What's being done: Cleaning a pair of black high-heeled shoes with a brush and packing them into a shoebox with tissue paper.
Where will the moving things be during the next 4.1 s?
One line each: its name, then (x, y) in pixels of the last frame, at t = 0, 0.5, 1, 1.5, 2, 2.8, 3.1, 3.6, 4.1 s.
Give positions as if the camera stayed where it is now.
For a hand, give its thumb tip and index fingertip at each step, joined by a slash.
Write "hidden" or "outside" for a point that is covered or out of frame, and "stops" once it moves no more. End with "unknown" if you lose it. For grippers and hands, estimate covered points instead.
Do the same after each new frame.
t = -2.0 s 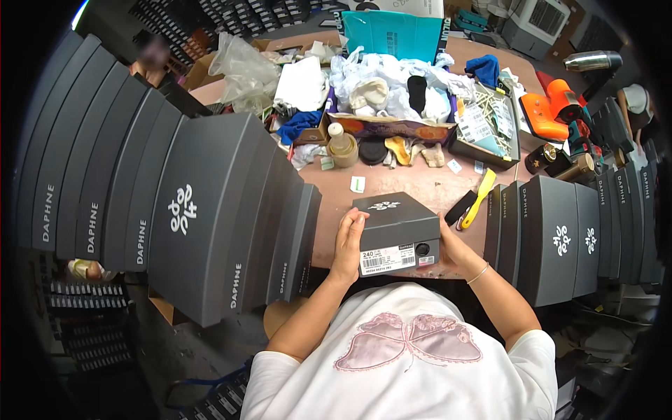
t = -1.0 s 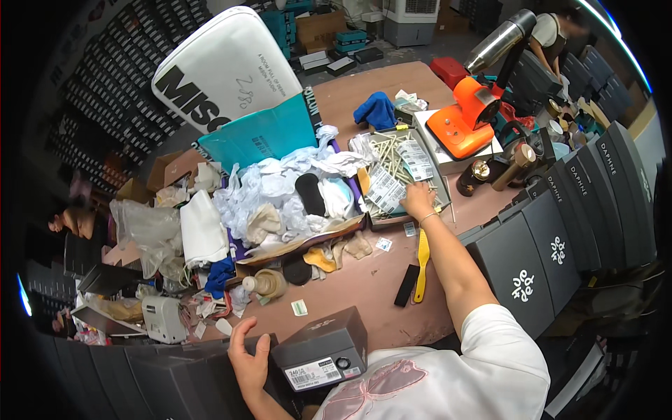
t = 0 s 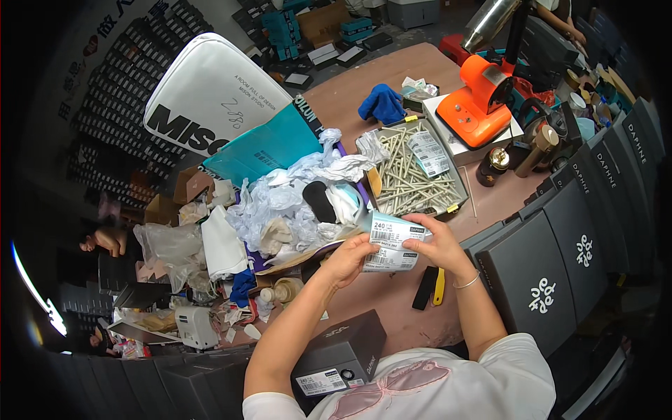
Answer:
strip of barcode labels with blue backing: (393, 244) (408, 233) (404, 238) (416, 216) (422, 216) (405, 191) (397, 203) stops
white barcode sticker: (397, 231) (410, 219) (406, 219) (415, 203) (408, 203) (404, 263) (349, 315) (391, 349) (359, 392)
left hand: (378, 245)/(389, 237) (395, 228)/(399, 232) (384, 225)/(394, 228) (385, 185)/(399, 195) (387, 168)/(399, 182) (374, 225)/(394, 235) (329, 330)/(330, 320) (312, 362)/(304, 344) (319, 388)/(301, 364)
right hand: (405, 240)/(407, 217) (425, 221)/(424, 217) (424, 218)/(421, 213) (433, 192)/(440, 179) (434, 199)/(431, 191) (424, 256)/(427, 247) (376, 298)/(376, 297) (404, 346)/(408, 340) (360, 383)/(369, 375)

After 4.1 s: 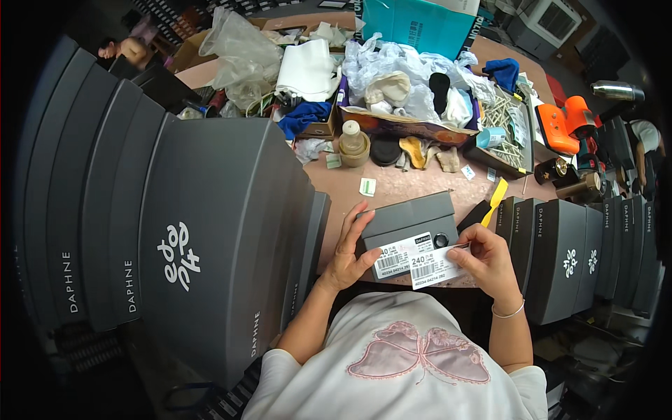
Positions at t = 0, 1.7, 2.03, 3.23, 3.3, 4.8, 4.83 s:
dark gray shoebox base: (412, 247) (406, 248) (421, 302) (471, 242) stops
dark gray shoebox lid: (407, 214) (408, 218) (420, 238) (341, 236) stops
black high-heeled shoe: hidden hidden hidden (400, 217) (400, 217) (406, 250) (404, 249)
white barcode sticker: (437, 267) (405, 257) (419, 307) hidden hidden hidden hidden
white tissue paper sheet: hidden hidden hidden (373, 230) (365, 230) (404, 216) (404, 216)
left hand: (379, 252)/(373, 212) (391, 263)/(378, 217) (361, 285)/(385, 248) (406, 271)/(400, 251) (384, 251)/(372, 233) (389, 223)/(423, 235) (387, 222)/(422, 236)
right hand: (449, 253)/(460, 247) (430, 233)/(458, 179) (447, 290)/(465, 237) (390, 272)/(384, 251) (409, 253)/(406, 233) (429, 250)/(434, 237) (432, 249)/(438, 235)

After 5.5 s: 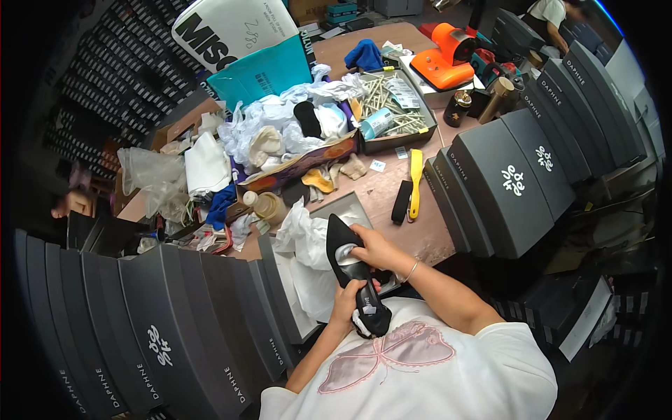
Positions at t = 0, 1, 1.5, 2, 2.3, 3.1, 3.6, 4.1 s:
black high-heeled shoe: (352, 273) (346, 268) (330, 255) (322, 263) (291, 243) (339, 217) (340, 240) (320, 276)
yellow shoe brush: (415, 184) (394, 179) (403, 156) (366, 148) (373, 197) (371, 204) (359, 214) (379, 207)
small white paper wad: (348, 253) (338, 246) (326, 247) (314, 248) (277, 234) hidden hidden hidden
left hand: (361, 278)/(370, 271) (345, 280)/(358, 287) (333, 275)/(312, 246) (324, 269)/(334, 261) (247, 262)/(300, 220) (352, 270)/(344, 267) (321, 266)/(348, 260) (303, 260)/(322, 254)
right hand: (354, 251)/(350, 227) (419, 225)/(392, 222) (398, 191)/(387, 183) (378, 181)/(370, 161) (375, 230)/(368, 196) (373, 237)/(367, 206) (370, 251)/(357, 222) (383, 246)/(379, 214)

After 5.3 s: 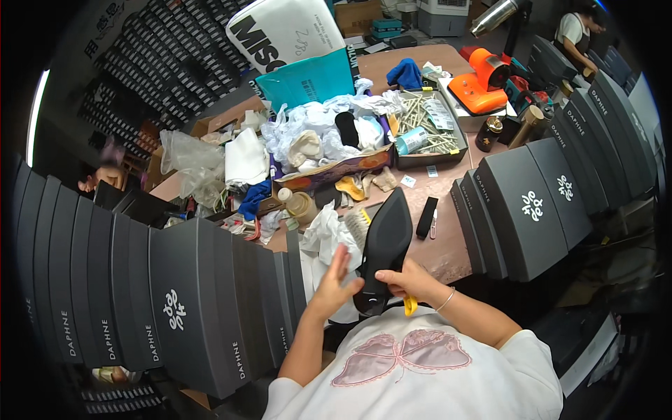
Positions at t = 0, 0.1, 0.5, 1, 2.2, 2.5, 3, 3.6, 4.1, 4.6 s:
black high-heeled shoe: (384, 250) (369, 264) (379, 269) (362, 285) (359, 282) (322, 264) (328, 264) stops
black high-heeled shoe: (377, 279) (377, 279) (377, 279) (377, 279) (377, 279) (377, 279) (353, 235) (331, 267) (366, 290) (369, 283)
yellow shoe brush: (365, 239) (399, 294) (390, 296) (382, 307) (372, 291) (387, 258) (375, 268) (422, 227) (369, 226) (413, 228)
small white paper wad: hidden hidden hidden hidden hidden hidden (371, 236) (337, 248) hidden hidden
left hand: (370, 290)/(356, 257) (373, 287)/(373, 271) (381, 312)/(383, 304) (368, 327)/(369, 320) (365, 318)/(365, 311) (334, 279)/(312, 265) (361, 265)/(376, 262) (337, 259)/(355, 262) (353, 256)/(379, 253) (343, 264)/(381, 254)
right hand: (378, 274)/(382, 273) (373, 287)/(371, 274) (434, 273)/(422, 252) (422, 284)/(398, 274) (419, 259)/(404, 239) (391, 278)/(393, 260) (389, 292)/(384, 272) (416, 248)/(411, 238) (377, 246)/(375, 234) (431, 261)/(413, 243)

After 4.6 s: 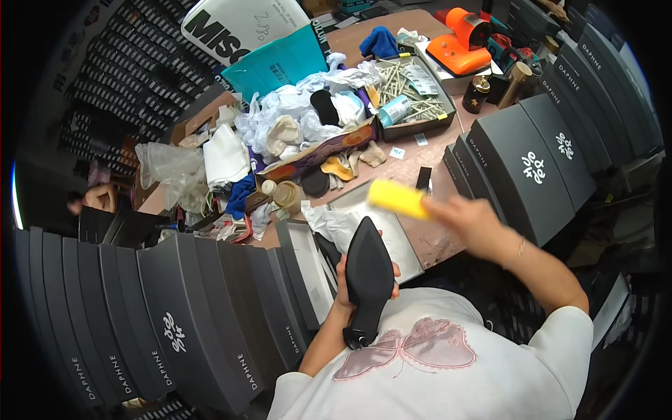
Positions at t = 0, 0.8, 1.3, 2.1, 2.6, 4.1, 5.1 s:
black high-heeled shoe: (368, 278) (373, 277) (358, 279) (300, 235) (288, 240) (363, 270) (324, 224)
yellow shoe brush: (412, 204) (385, 260) (357, 256) (404, 256) (416, 249) (365, 216) (389, 227)
left hand: (340, 251)/(381, 235) (334, 258)/(385, 257) (316, 256)/(362, 247) (264, 213)/(301, 197) (266, 219)/(296, 179) (371, 256)/(395, 257) (327, 233)/(327, 222)
right hand: (435, 237)/(414, 220) (418, 275)/(397, 255) (389, 272)/(372, 252) (423, 274)/(412, 256) (423, 269)/(416, 252) (362, 251)/(352, 237) (403, 237)/(394, 226)

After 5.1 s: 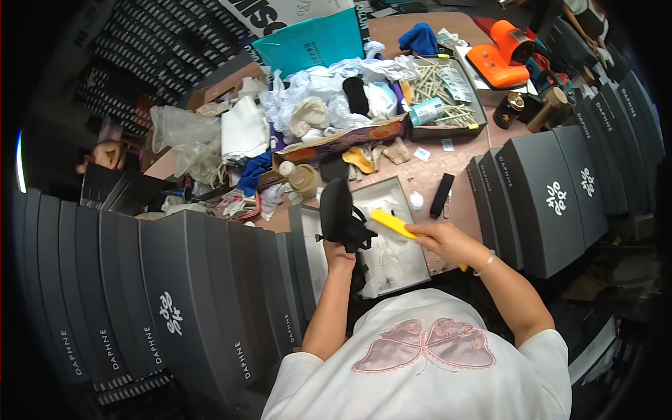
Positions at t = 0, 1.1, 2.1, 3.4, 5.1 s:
black high-heeled shoe: (341, 218) (331, 222) (371, 266) (389, 254) (371, 245)
yellow shoe brush: (404, 229) (430, 191) (455, 175) (455, 175) (421, 175)
small white paper wad: (416, 199) (416, 199) (416, 199) (386, 240) hidden
left hand: (339, 224)/(340, 214) (348, 234)/(365, 234) (369, 265)/(381, 268) (367, 252)/(397, 256) (376, 255)/(360, 237)
right hand: (418, 242)/(410, 230) (440, 220)/(435, 197) (375, 247)/(376, 208) (391, 256)/(388, 245) (447, 201)/(437, 181)

